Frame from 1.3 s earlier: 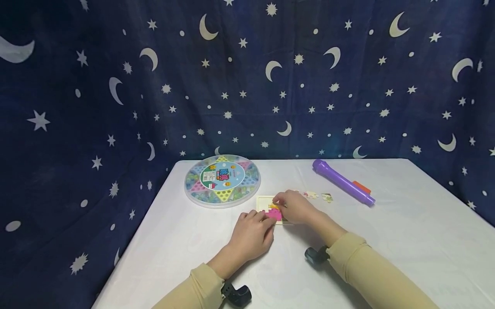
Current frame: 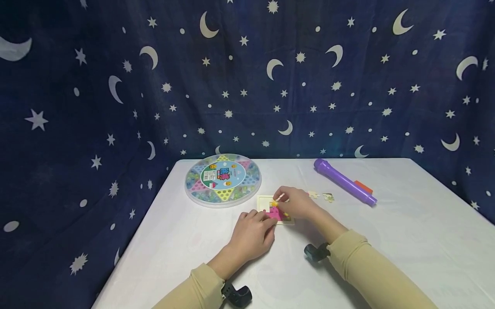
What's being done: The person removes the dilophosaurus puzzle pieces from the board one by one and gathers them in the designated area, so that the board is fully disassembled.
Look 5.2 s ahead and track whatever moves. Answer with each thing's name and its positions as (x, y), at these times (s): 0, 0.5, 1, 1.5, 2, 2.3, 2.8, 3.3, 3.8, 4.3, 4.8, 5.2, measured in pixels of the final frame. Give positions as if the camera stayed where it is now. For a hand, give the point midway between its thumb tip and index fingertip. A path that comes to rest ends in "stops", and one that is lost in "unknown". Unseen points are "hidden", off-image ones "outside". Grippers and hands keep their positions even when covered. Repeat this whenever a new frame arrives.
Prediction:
pink and yellow puzzle piece: (274, 208) (275, 209) (277, 207) (283, 205) (289, 205) (294, 206) (303, 204) (312, 205) stops
right hand: (278, 204) (277, 203) (282, 201) (287, 200) (294, 200) (298, 200) (308, 200) (317, 200) (319, 204) (320, 207) (306, 206) (294, 205)

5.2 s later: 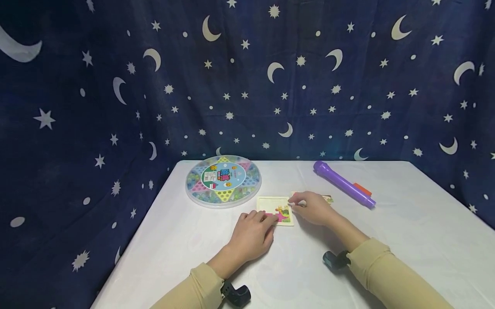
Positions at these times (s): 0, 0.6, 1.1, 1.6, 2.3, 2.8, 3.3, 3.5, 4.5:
yellow and green puzzle piece: (284, 211) (283, 211) (282, 209) (283, 209) (286, 207) (296, 207) (304, 206) (308, 206) (321, 206)
right hand: (293, 206) (285, 210) (286, 210) (286, 209) (292, 204) (302, 203) (310, 204) (314, 205) (328, 203)

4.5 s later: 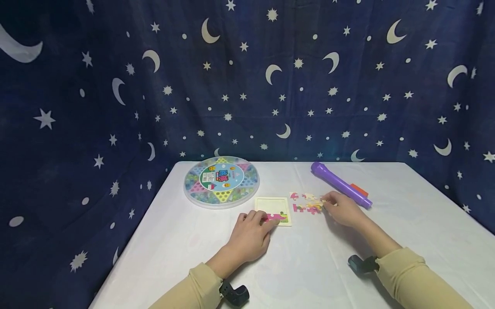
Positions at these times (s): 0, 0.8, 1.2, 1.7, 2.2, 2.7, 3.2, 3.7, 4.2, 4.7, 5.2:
yellow and green puzzle piece: (319, 206) (327, 208) stops
green and pink corner puzzle piece: hidden hidden hidden (263, 215) (263, 215) (264, 215) (265, 215) (263, 213) (262, 212) (265, 213) (283, 208)
left hand: (276, 228) (277, 228) (277, 228) (272, 228) (272, 227) (270, 223) (266, 220) (260, 217) (258, 221) stops
right hand: (325, 204) (334, 205) (335, 208) (330, 208) (302, 206) (291, 209) (267, 217) (264, 216) (265, 214) (267, 214) (284, 209)

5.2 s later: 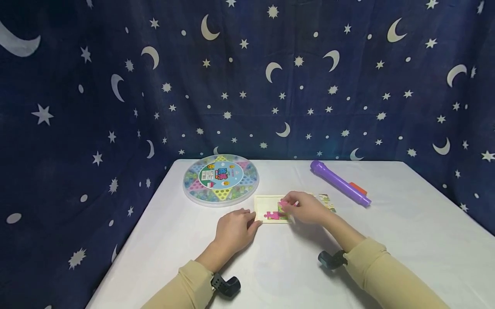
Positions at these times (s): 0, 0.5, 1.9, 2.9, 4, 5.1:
green and pink corner puzzle piece: (283, 206) (293, 210) (301, 220) hidden hidden hidden
right hand: (284, 207) (295, 211) (303, 217) (276, 216) (276, 217) (284, 210)

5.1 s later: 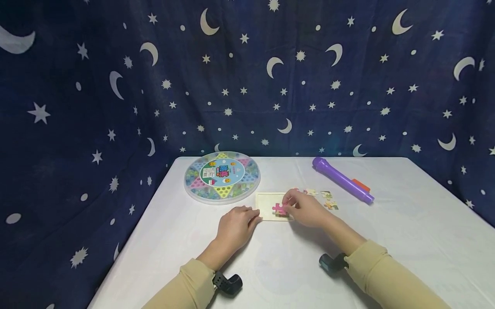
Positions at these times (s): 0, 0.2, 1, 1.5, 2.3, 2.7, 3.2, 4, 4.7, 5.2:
pink puzzle piece: (279, 209) (285, 209) (304, 210) (314, 215) stops
right hand: (286, 208) (292, 208) (310, 211) (321, 214) (323, 218) (318, 215) (306, 213) (292, 211) (284, 213) (283, 212)

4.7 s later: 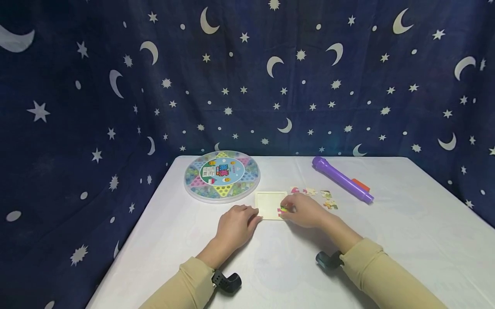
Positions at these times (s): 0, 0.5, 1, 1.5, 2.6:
mostly green corner puzzle piece: (283, 211) (283, 210) (283, 211) (294, 213) (329, 215)
right hand: (284, 212) (283, 212) (284, 210) (294, 209) (329, 211)

